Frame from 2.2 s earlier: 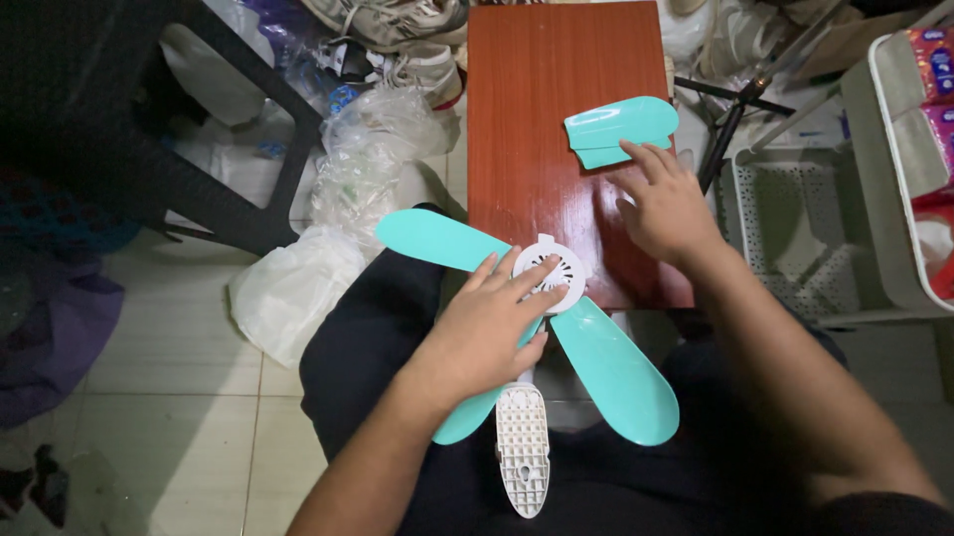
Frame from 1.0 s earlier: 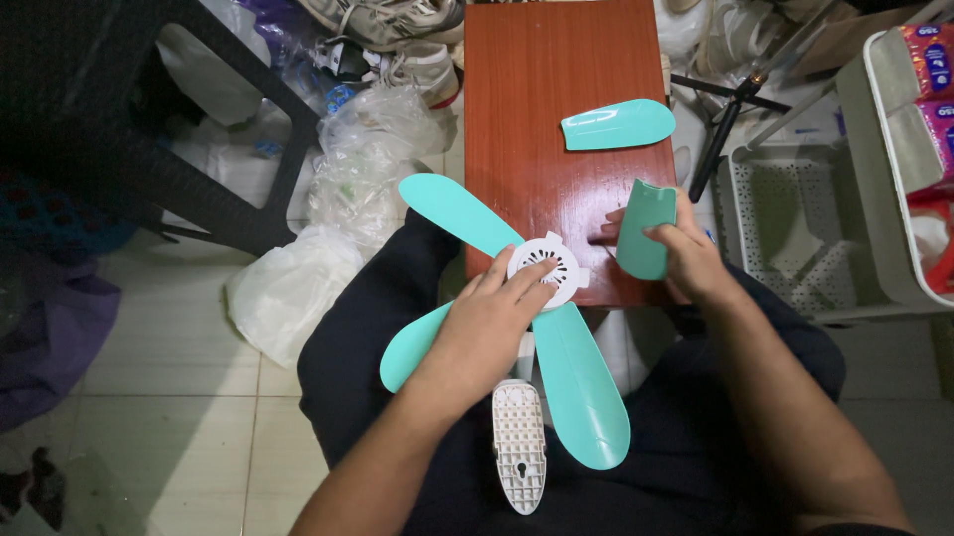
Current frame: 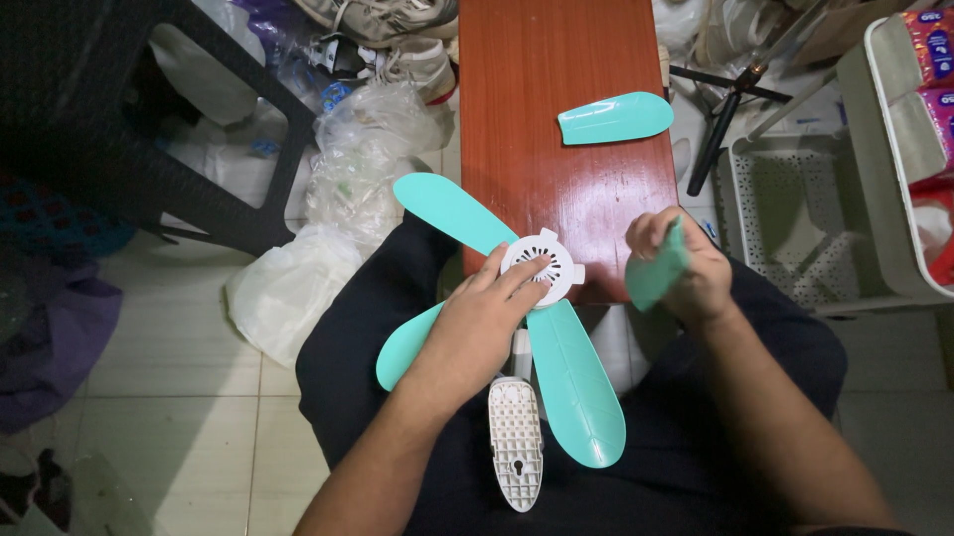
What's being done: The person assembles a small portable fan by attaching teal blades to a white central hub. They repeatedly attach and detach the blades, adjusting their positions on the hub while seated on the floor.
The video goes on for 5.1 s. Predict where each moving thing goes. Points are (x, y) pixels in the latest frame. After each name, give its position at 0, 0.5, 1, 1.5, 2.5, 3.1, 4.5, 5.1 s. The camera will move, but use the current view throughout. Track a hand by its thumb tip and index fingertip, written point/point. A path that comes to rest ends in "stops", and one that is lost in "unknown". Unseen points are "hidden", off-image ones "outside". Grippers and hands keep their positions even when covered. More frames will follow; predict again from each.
teal blade with squared tip: (656, 268) (651, 280) (624, 275) (615, 276) (629, 314) (615, 336) stops
rounded teal fan blade: (616, 118) (616, 118) (616, 118) (616, 118) (616, 118) (604, 167) (661, 239) (620, 251)
rounded teal fan blade: (452, 210) (450, 210) (452, 210) (452, 210) (479, 194) (498, 182) stops
teal blade with round sticker: (410, 347) (410, 346) (416, 347) (421, 342) (415, 304) (417, 270) stops
left hand: (511, 314)/(545, 285) (513, 314)/(546, 282) (520, 314)/(548, 286) (519, 319)/(548, 288) (564, 333)/(556, 290) (538, 327)/(548, 291) (534, 329)/(544, 292) (547, 341)/(549, 291)
right hand: (669, 242)/(653, 243) (654, 256)/(636, 259) (610, 262)/(611, 251) (596, 266)/(595, 254) (597, 170)/(593, 129) (604, 184)/(621, 140) (669, 219)/(643, 203) (604, 242)/(593, 235)

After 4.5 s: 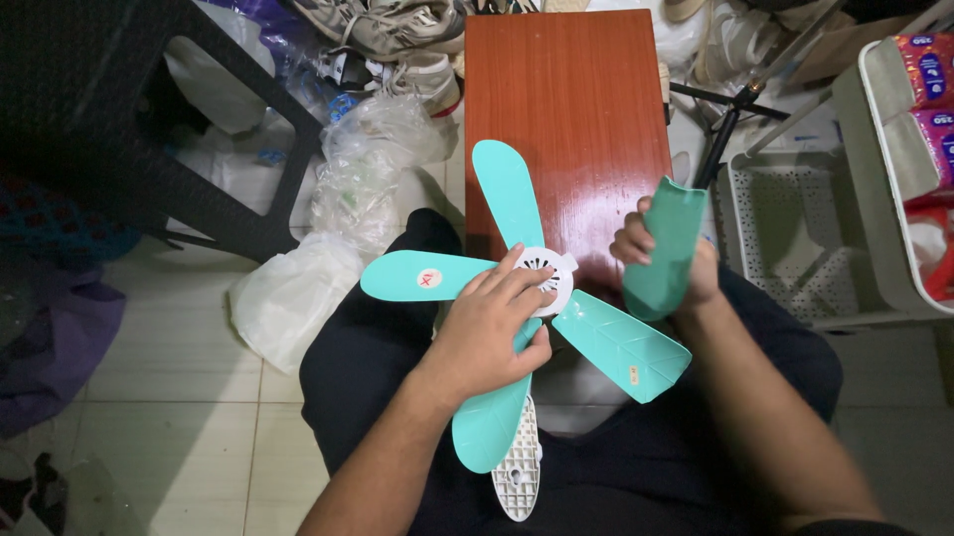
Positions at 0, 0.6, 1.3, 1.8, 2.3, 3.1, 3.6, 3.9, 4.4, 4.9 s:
white clip fan body with hub: (543, 286) (545, 285) (548, 285) (540, 294) (537, 289) (538, 283) (543, 284) (544, 258) (622, 113) (600, 130)
teal blade with squared tip: (626, 347) (626, 343) (625, 346) (616, 360) (613, 359) (623, 347) (630, 340) (652, 315) (659, 103) (496, 110)
rounded teal fan blade: (665, 249) (624, 259) (625, 245) (628, 244) (626, 246) (627, 226) (624, 228) (643, 185) outside outside
rounded teal fan blade: (507, 194) (510, 190) (514, 189) (519, 193) (520, 191) (509, 192) (507, 191) (505, 160) (554, 63) outside
left hand: (538, 336)/(549, 299) (551, 348)/(554, 298) (543, 341)/(554, 299) (546, 324)/(554, 278) (547, 322)/(560, 291) (550, 313)/(556, 277) (560, 315)/(566, 280) (571, 317)/(566, 261) (584, 321)/(526, 278) (555, 269)/(544, 233)
right hand: (672, 228)/(646, 212) (608, 250)/(597, 243) (599, 244)/(592, 234) (595, 255)/(585, 243) (585, 254)/(579, 245) (678, 331)/(670, 317) (517, 379)/(515, 337) (536, 354)/(529, 316) (605, 179)/(634, 129) (655, 171)/(614, 163)

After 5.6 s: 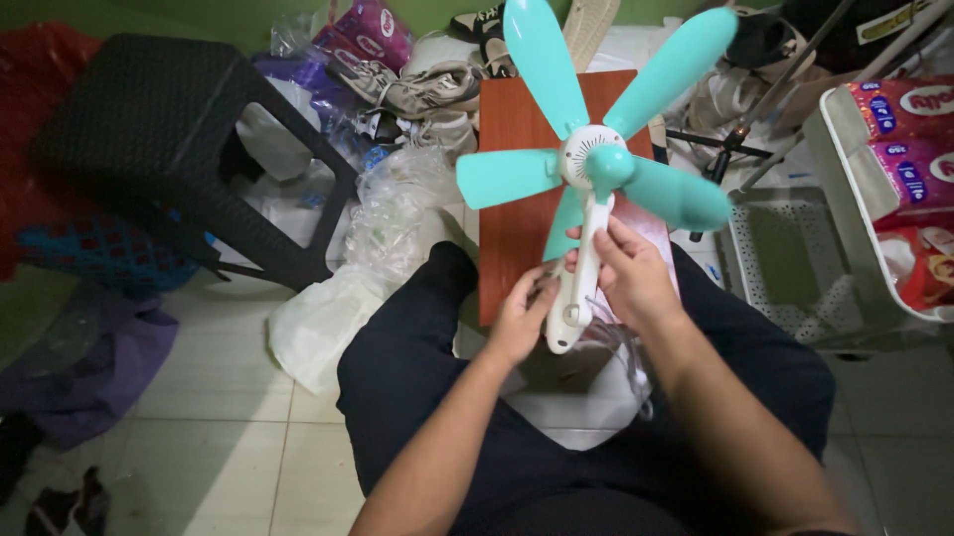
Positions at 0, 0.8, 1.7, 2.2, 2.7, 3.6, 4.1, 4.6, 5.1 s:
white clip fan body with hub: (596, 179) (569, 174) (603, 181) (611, 188) (595, 215) (541, 283) (547, 290) (526, 292) (540, 288)
teal blade with squared tip: (508, 176) (618, 247) (672, 218) (661, 236) (658, 273) (609, 326) (599, 310) (569, 305) (583, 290)
rounded teal fan blade: (543, 63) (664, 139) (673, 114) (672, 108) (650, 147) (595, 222) (594, 224) (577, 230) (573, 213)
rounded teal fan blade: (671, 71) (615, 56) (615, 56) (625, 69) (557, 104) (500, 215) (500, 210) (479, 211) (476, 220)
teal blade with round sticker: (678, 194) (572, 101) (538, 141) (557, 152) (496, 215) (452, 294) (434, 296) (413, 301) (429, 323)
left hand: (554, 286)/(558, 266) (548, 283)/(548, 274) (522, 286)/(549, 280) (528, 289)/(547, 278) (539, 329)/(536, 303) (494, 404)/(478, 366) (563, 317)/(562, 255) (540, 314)/(541, 266) (561, 342)/(564, 265)
right hand: (601, 234)/(584, 218) (608, 252)/(602, 222) (680, 160)/(671, 125) (634, 222)/(634, 130) (598, 258)/(600, 175) (533, 319)/(548, 254) (564, 317)/(555, 260) (555, 338)/(554, 293) (574, 323)/(571, 274)

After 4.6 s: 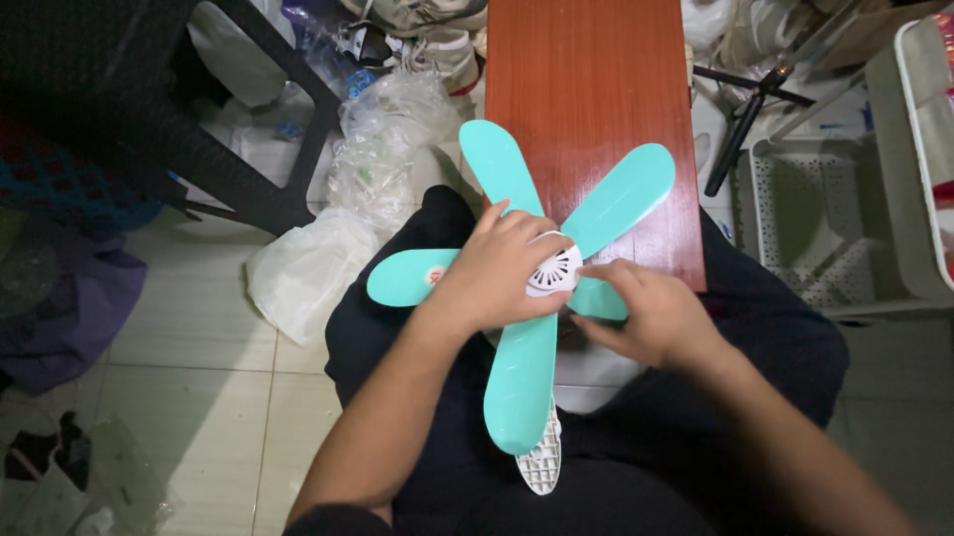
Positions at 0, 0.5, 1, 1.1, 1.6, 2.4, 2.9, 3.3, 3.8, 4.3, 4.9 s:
teal blade with squared tip: (608, 301) (626, 280) (629, 278) (630, 279) (653, 271) (655, 239) (670, 235) stops
rounded teal fan blade: (622, 198) (620, 177) (618, 180) (616, 180) (597, 172) (608, 176) (625, 210) (659, 249) (657, 288) stops
rounded teal fan blade: (499, 168) (496, 180) (492, 184) (490, 184) (476, 189) (490, 181) (525, 164) (573, 166) (615, 180) stops
teal blade with round sticker: (417, 277) (436, 303) (435, 310) (434, 311) (426, 316) (431, 297) (440, 250) (461, 210) (494, 178) stops
left hand: (566, 297)/(572, 241) (590, 333)/(602, 242) (563, 287)/(598, 254) (564, 286)/(595, 257) (544, 277)/(583, 247) (580, 304)/(587, 251) (559, 297)/(581, 257) (553, 306)/(577, 238) (566, 282)/(588, 228) stops
right hand: (581, 323)/(585, 273) (604, 307)/(607, 249) (606, 304)/(607, 252) (608, 305)/(607, 251) (625, 297)/(616, 242) (634, 238)/(628, 225) (642, 259)/(630, 202) (593, 289)/(594, 230) (593, 302)/(600, 246) stops

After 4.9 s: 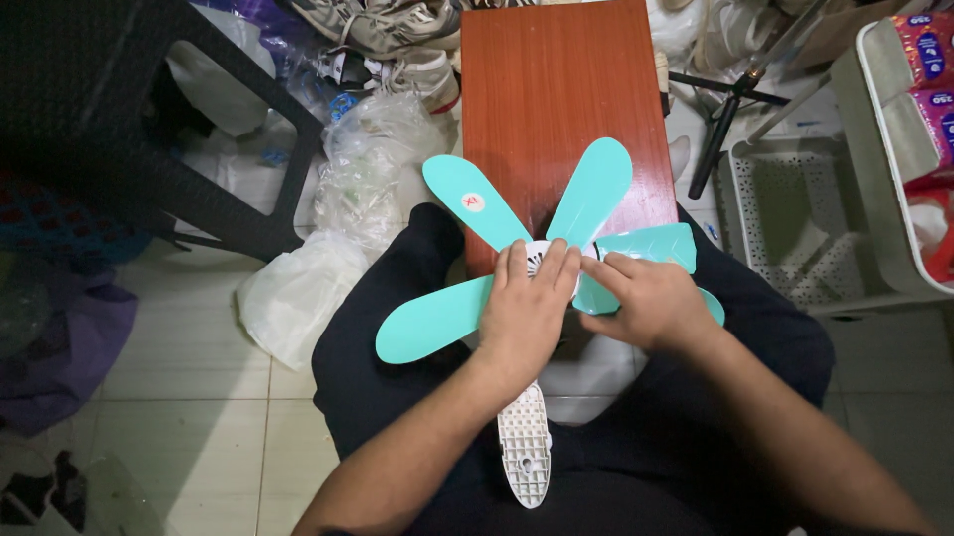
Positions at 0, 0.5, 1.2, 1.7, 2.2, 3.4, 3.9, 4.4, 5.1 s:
rounded teal fan blade: (644, 298) (645, 298) (672, 223) (645, 215) stops
rounded teal fan blade: (590, 192) (591, 190) (570, 186) (565, 184) (568, 187) (642, 270) (642, 274) (644, 277) (691, 236)
teal blade with round sticker: (473, 201) (471, 202) (454, 210) (453, 210) (454, 210) (564, 184) (566, 187) (567, 187) (560, 183)
left hand: (556, 293)/(568, 246) (556, 295)/(568, 244) (540, 290)/(553, 238) (567, 299)/(556, 236) (564, 298)/(556, 239) (550, 293)/(561, 242) (552, 291)/(563, 244) (553, 294)/(563, 245) (538, 302)/(556, 243)
right hand: (585, 316)/(586, 260) (586, 315)/(587, 261) (681, 221)/(658, 193) (614, 214)/(606, 203) (619, 210)/(606, 196) (588, 305)/(570, 246) (594, 307)/(572, 249) (594, 307)/(573, 251) (638, 256)/(626, 234)

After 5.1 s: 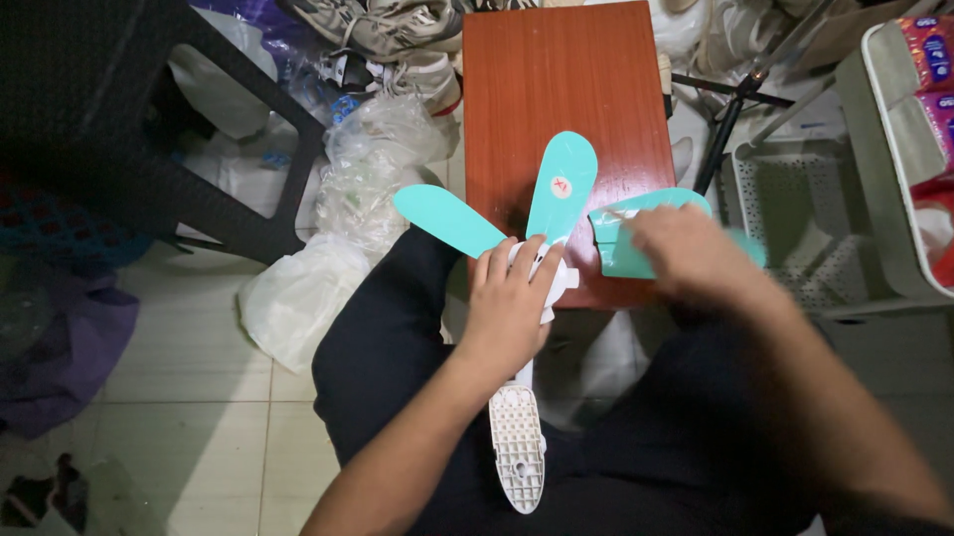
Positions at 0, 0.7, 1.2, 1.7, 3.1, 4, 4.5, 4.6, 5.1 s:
white clip fan body with hub: (540, 286) (533, 283) (535, 283) (538, 287) (521, 290) stops
rounded teal fan blade: (695, 241) (649, 168) (644, 182) (618, 189) stops
teal blade with round sticker: (562, 188) (561, 185) (564, 186) (603, 236) (655, 307) (671, 154) (651, 153) (652, 156) (631, 157)
left hand: (540, 306)/(558, 248) (561, 301)/(558, 245) (560, 303)/(560, 246) (551, 321)/(568, 263) (521, 307)/(551, 264) (543, 303)/(521, 249) (540, 304)/(521, 250) (540, 305)/(522, 254) (533, 322)/(548, 260)
right hand: (641, 260)/(628, 238) (605, 187)/(605, 173) (610, 183)/(605, 166) (608, 244)/(600, 184) (592, 332)/(568, 286) (637, 155)/(623, 144) (607, 162)/(588, 152) (605, 165)/(586, 153) (573, 281)/(550, 222)

